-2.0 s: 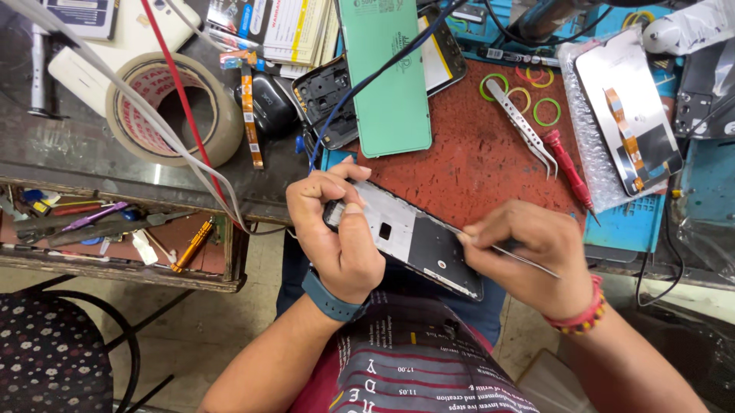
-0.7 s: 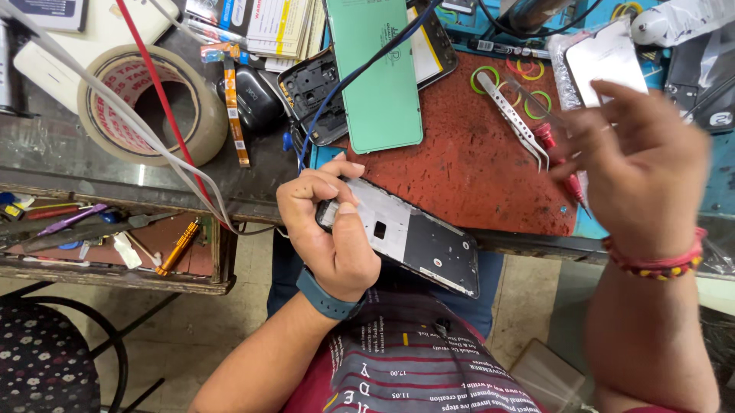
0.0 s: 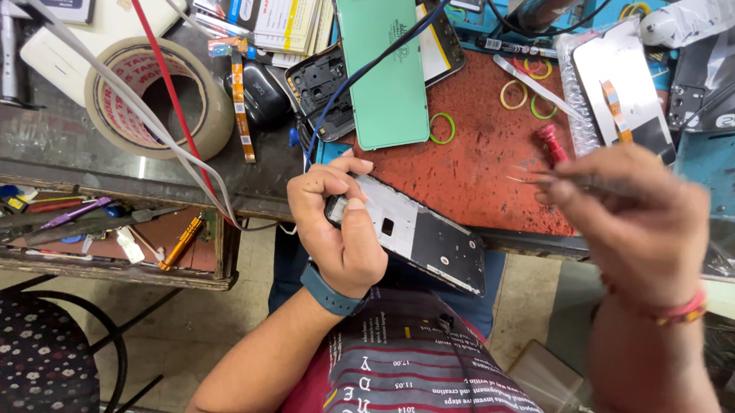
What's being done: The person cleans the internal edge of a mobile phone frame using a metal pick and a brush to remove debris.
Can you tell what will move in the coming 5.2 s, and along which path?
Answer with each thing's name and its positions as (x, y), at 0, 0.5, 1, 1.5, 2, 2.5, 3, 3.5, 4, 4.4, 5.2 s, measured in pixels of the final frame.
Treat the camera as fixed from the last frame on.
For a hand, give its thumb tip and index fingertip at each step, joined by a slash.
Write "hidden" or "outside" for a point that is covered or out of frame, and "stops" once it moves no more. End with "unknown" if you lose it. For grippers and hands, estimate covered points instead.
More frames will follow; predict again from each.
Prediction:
curved metal tweezers: (591, 182) (553, 255) (544, 257) (538, 254) (515, 243) (513, 240) (488, 226) (494, 235) (496, 243) (494, 242) (502, 233)
right hand: (551, 191)/(558, 174) (502, 258)/(537, 240) (498, 249)/(529, 241) (489, 240)/(515, 242) (474, 232)/(495, 236) (463, 227)/(485, 230) (449, 220)/(470, 223) (453, 224)/(474, 228) (452, 228)/(474, 236) (453, 227)/(477, 238) (454, 220)/(477, 227)

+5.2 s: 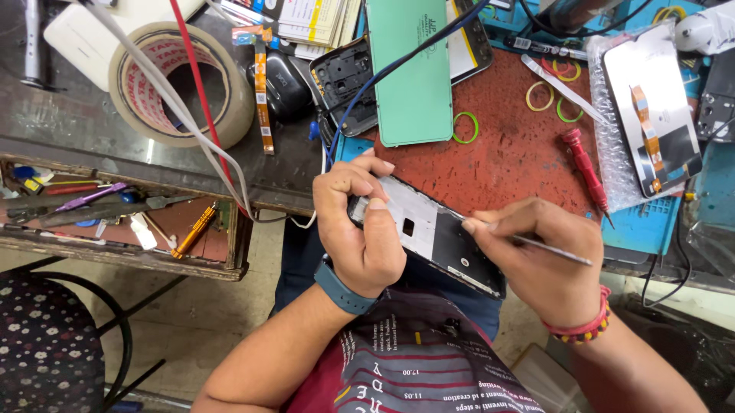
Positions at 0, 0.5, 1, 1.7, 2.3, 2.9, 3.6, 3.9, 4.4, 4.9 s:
curved metal tweezers: (521, 239) (522, 233) (502, 216) (482, 206) (472, 205) (525, 208) (447, 195) (436, 198) (498, 204) (446, 200)
left hand: (375, 200)/(365, 186) (374, 201)/(364, 187) (373, 200)/(365, 186) (371, 203)/(364, 190) (373, 204)/(363, 191) (372, 205)/(363, 192) (374, 212)/(369, 199) stops
right hand: (472, 223)/(495, 231) (471, 223)/(494, 227) (459, 212)/(481, 216) (441, 205)/(465, 209) (433, 202)/(458, 207) (460, 211)/(479, 203) (423, 202)/(423, 190) (426, 207)/(431, 198) (461, 206)/(464, 190) (440, 209)/(449, 201)

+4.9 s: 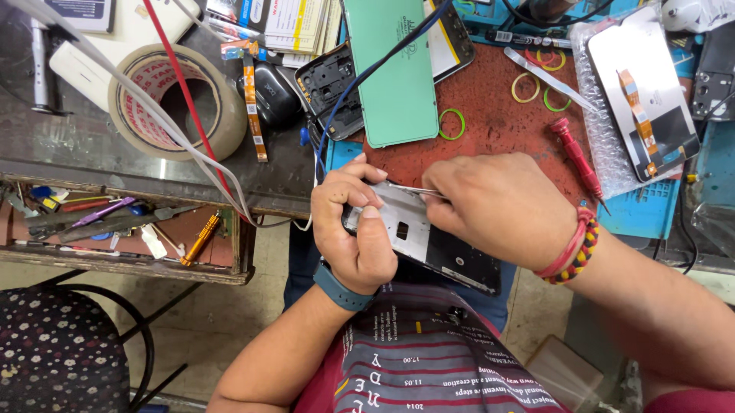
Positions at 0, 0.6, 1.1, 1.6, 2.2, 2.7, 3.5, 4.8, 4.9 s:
curved metal tweezers: (440, 195) (489, 208) (444, 199) (544, 154) (565, 232) (556, 223) (542, 252) (533, 246) (544, 249)
right hand: (434, 204)/(443, 196) (456, 219)/(454, 199) (452, 211)/(466, 203) (514, 184)/(508, 187) (503, 232)/(519, 222) (515, 243)/(516, 223) (505, 244)/(512, 233) (507, 247)/(498, 234) (509, 249)/(500, 235)

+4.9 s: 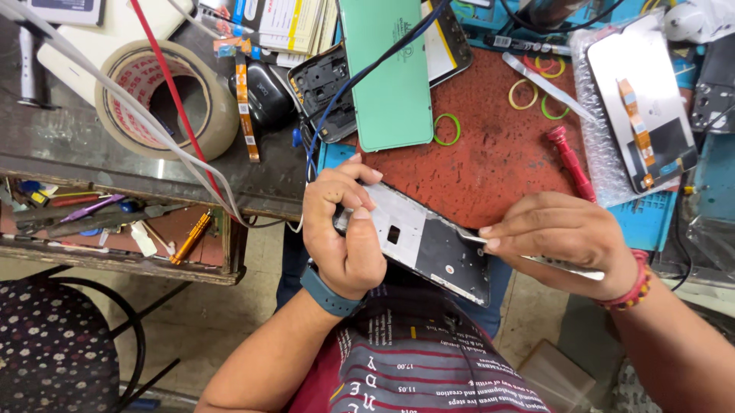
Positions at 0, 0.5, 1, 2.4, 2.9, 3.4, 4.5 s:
black and silver phone frame: (413, 240) (428, 234) (448, 234) (424, 244) stops
curved metal tweezers: (534, 257) (541, 258) (683, 273) (473, 213) (583, 231) (591, 205) (535, 252)
left hand: (358, 211)/(356, 202) (378, 203)/(368, 191) (386, 200)/(388, 191) (371, 222)/(366, 220) (369, 219)/(365, 212) stops
right hand: (499, 255)/(490, 241) (508, 249)/(508, 242) (590, 238)/(600, 238) (464, 224)/(478, 216) (535, 225)/(535, 215) (551, 229)/(562, 192) (488, 236)/(503, 229)

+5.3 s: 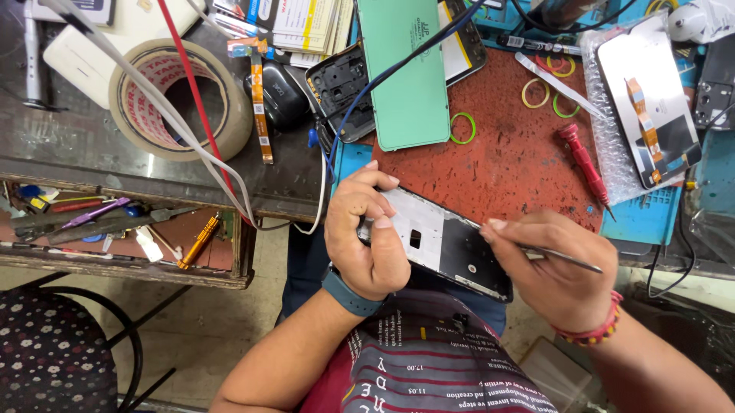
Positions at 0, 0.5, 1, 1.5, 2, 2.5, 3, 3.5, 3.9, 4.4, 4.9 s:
curved metal tweezers: (537, 250) (534, 243) (599, 219) (503, 221) (519, 206) (539, 178) (501, 202) (503, 196) (489, 187) (491, 195) (478, 184)
right hand: (490, 233)/(505, 227) (487, 231)/(503, 228) (554, 217)/(557, 202) (471, 232)/(469, 215) (504, 219)/(512, 210) (509, 199)/(511, 185) (450, 213)/(468, 197) (451, 204)/(470, 198) (437, 192)/(455, 192) (441, 196)/(461, 197) (435, 191)/(454, 190)

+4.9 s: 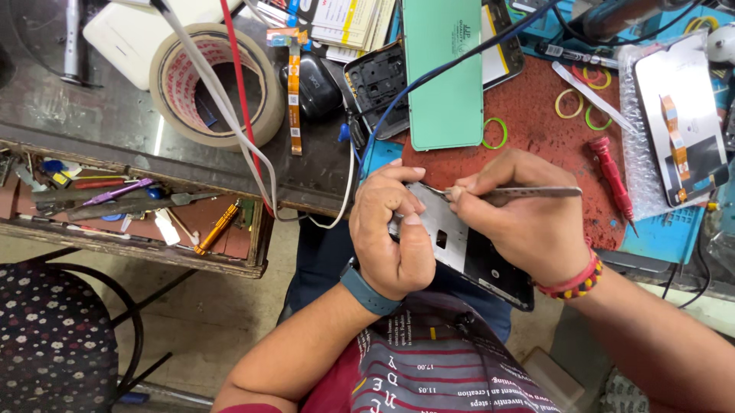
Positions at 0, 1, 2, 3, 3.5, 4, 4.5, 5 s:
curved metal tweezers: (505, 193) (457, 192) (540, 179) (548, 223) (541, 220) (544, 224) (543, 225) (532, 216)
left hand: (411, 214)/(411, 206) (405, 224)/(405, 220) (408, 219)/(408, 211) stops
right hand: (461, 197)/(481, 198) (440, 201)/(446, 193) (497, 203)/(502, 180) (493, 221)/(506, 218) (487, 221)/(499, 219) (489, 223)/(504, 223) (486, 222)/(503, 219) (476, 214)/(493, 215)

